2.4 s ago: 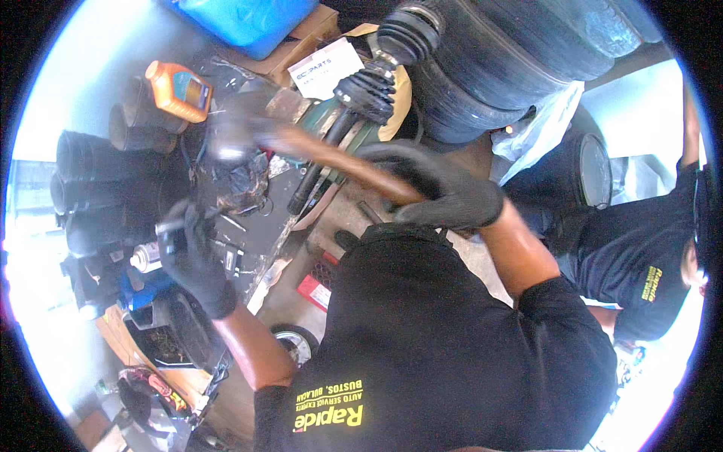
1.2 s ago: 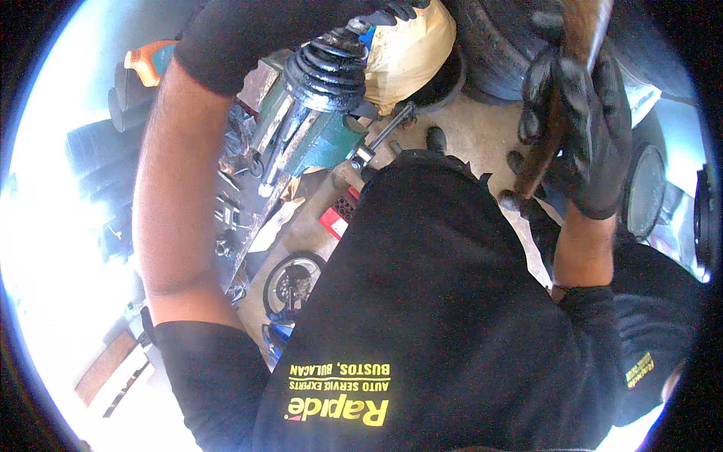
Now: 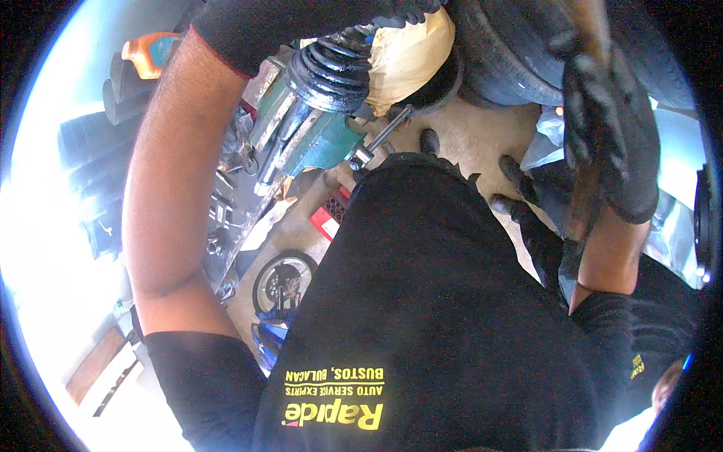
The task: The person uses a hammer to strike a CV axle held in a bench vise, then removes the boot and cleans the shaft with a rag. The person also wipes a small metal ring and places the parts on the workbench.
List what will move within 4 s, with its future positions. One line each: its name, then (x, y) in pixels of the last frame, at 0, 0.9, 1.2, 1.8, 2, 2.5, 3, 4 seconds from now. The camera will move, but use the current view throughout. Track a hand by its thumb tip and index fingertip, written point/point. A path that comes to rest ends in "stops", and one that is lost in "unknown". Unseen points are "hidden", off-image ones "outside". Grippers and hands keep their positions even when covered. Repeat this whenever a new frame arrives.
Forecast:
ball-peen hammer with wooden handle: (591, 79) (610, 94) (616, 91) (607, 68) (607, 76) (593, 90) (589, 94) (507, 29)
left hand: (422, 1)/outside outside outside outside outside outside outside outside
right hand: (602, 78)/(589, 34) (618, 78)/(605, 26) (604, 52)/(589, 4) (608, 54)/(582, 19) (601, 51)/(579, 23) (597, 53)/(583, 39) (580, 32)/outside outside

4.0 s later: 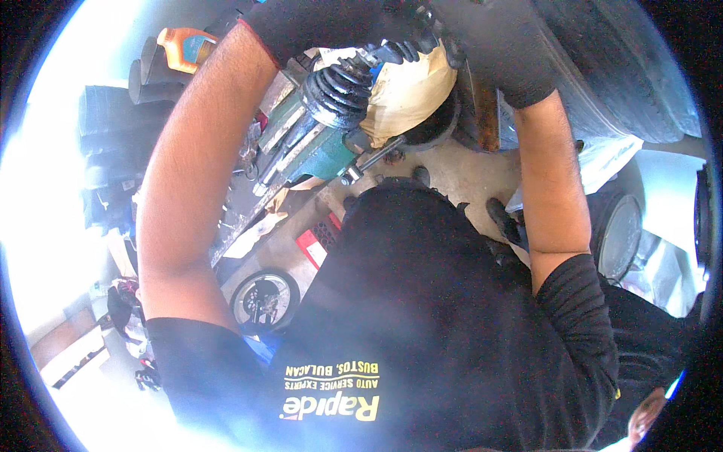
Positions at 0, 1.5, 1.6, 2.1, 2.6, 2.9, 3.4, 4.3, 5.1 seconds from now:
ball-peen hammer with wooden handle: (480, 68) (595, 103) (553, 99) (576, 92) (563, 85) (586, 86) (555, 73) (498, 55) (449, 93)
small steel punch: (424, 15) hidden hidden hidden hidden hidden hidden hidden (433, 89)
left hand: (415, 33)/(418, 17) (430, 37)/(429, 28) (428, 34)/(426, 26) (431, 37)/(428, 31) (423, 36)/(403, 33) (422, 31)/(407, 24) (427, 32)/(417, 28) (338, 41)/(344, 36) (346, 51)/(346, 49)
right hand: outside (589, 68)/(565, 48) (559, 82)/(538, 35) (558, 78)/(553, 49) (555, 79)/(541, 46) (563, 71)/(546, 48) (549, 57)/(541, 26) (477, 52)/(465, 37) (418, 96)/(422, 94)

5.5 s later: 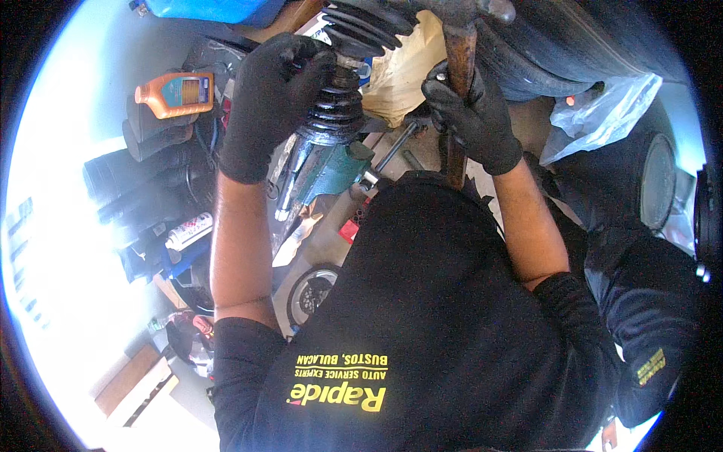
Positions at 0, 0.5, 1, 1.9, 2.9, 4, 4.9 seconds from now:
ball-peen hammer with wooden handle: (460, 73) (474, 64) (497, 37) (518, 23) outside (258, 180) (230, 194)
small steel punch: (441, 77) (457, 77) (484, 55) (512, 51) (518, 11) hidden hidden
left hand: (329, 57)/(320, 55) (391, 122)/(356, 82) (434, 93)/(365, 72) (364, 56)/(364, 74) (447, 142)/(368, 79) (246, 218)/(248, 222) (233, 204)/(219, 191)
right hand: (425, 90)/(431, 82) (443, 87)/(449, 81) (475, 70)/(475, 58) (502, 68)/(502, 59) (498, 35)/(489, 20) (200, 198)/(214, 194) (381, 82)/(387, 73)

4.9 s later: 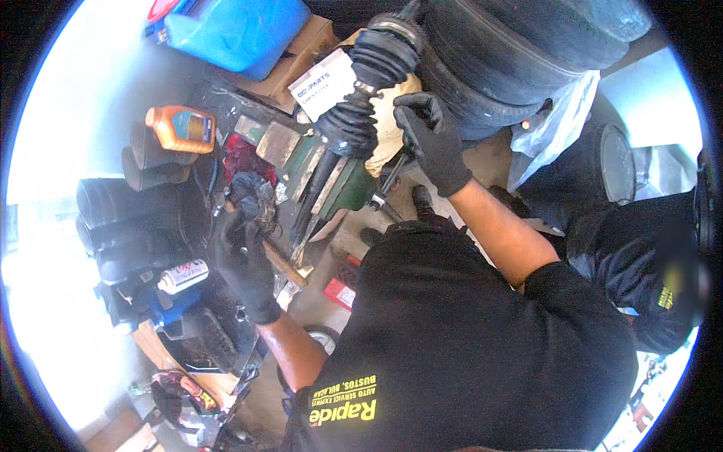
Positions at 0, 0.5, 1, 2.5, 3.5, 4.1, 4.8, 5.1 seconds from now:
metal boot clamp ring: (365, 88) (365, 88) (365, 88) (372, 94) (366, 88) (318, 77) (279, 71) (193, 198)
left hand: (252, 224)/(238, 211) (320, 136)/(308, 122) (330, 97)/(324, 81) (336, 99)/(341, 86) (335, 92)/(337, 82) (368, 92)/(339, 85) (242, 81)/(243, 73) (191, 186)/(187, 187)
right hand: (393, 107)/(394, 103) (375, 108)/(367, 110) (352, 109)/(338, 85) (374, 104)/(368, 113) (391, 111)/(377, 103) (368, 101)/(353, 91) (384, 88)/(361, 94) (442, 121)/(434, 117)

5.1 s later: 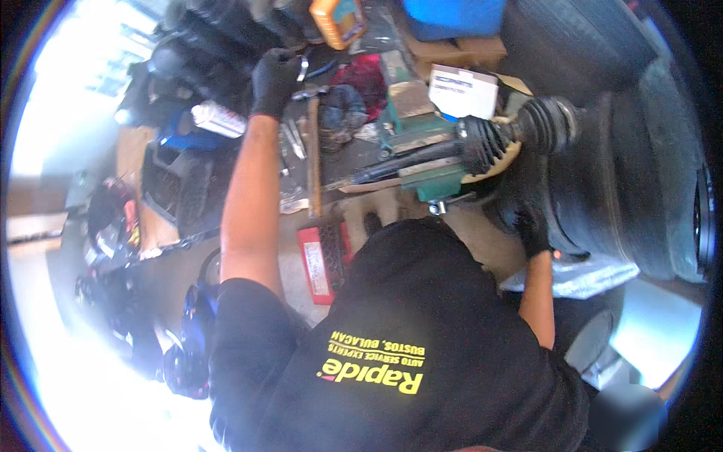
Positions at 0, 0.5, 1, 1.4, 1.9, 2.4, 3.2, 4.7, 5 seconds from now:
CV axle shaft with outer joint: (486, 141) (486, 141) (468, 141) (471, 134) (464, 126) (467, 127) (471, 131) (476, 166) (466, 159)
black ribbed rubber CV boot: (481, 142) (481, 142) (481, 142) (481, 142) (481, 142) (481, 142) (481, 142) (477, 156) (467, 155)
steel vise handle: (454, 200) (454, 200) (454, 200) (454, 200) (420, 195) (422, 193) (412, 208) (431, 245) (463, 209)
left hand: (308, 58)/(300, 55) (301, 158)/(296, 144) (388, 245)/(377, 238) (494, 224)/(482, 216) (463, 192)/(452, 194) (463, 193)/(454, 192) (410, 223)/(402, 212) (452, 207)/(446, 199) (493, 202)/(488, 191)
right hand: (517, 196)/(513, 188) (456, 199)/(455, 196) (572, 123)/(561, 111) (581, 130)/(581, 97) (543, 117)/(540, 103) (544, 116)/(541, 103) (551, 118)/(548, 107) (548, 147)/(546, 133) (539, 146)/(538, 136)

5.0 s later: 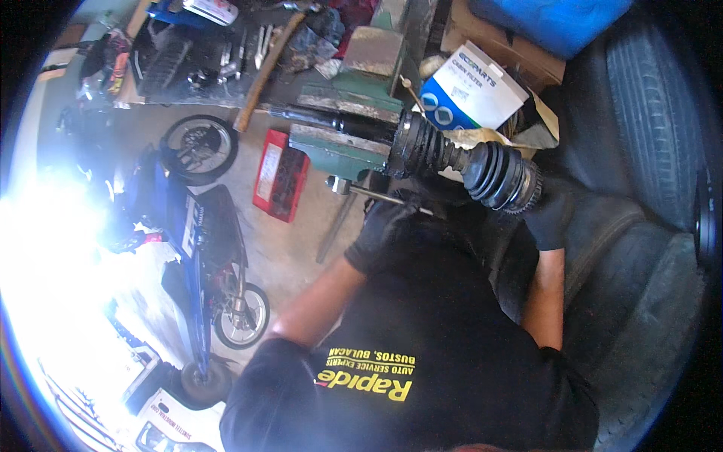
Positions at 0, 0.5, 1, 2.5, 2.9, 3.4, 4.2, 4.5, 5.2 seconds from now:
CV axle shaft with outer joint: (429, 151) (425, 143) (410, 162) (373, 87) (378, 90) (377, 85) (362, 82) (371, 83) (346, 87)
black ribbed rubber CV boot: (420, 148) (418, 144) (396, 156) (339, 56) (346, 59) (342, 57) (340, 52) (333, 46) outside
left hand: (413, 215)/(422, 199) (248, 158)/(259, 150) (298, 120)/(299, 100) outside (310, 3)/outside (311, 110)/(307, 108) (361, 97)/(369, 82) (357, 109)/(364, 74) outside
right hand: (519, 194)/(528, 184) (506, 193)/(513, 183) (498, 214)/(507, 205) (415, 220)/(430, 205) (398, 231)/(421, 216) (399, 230)/(413, 212) (395, 213)/(406, 189) (396, 226)/(402, 206) (397, 268)/(412, 230)

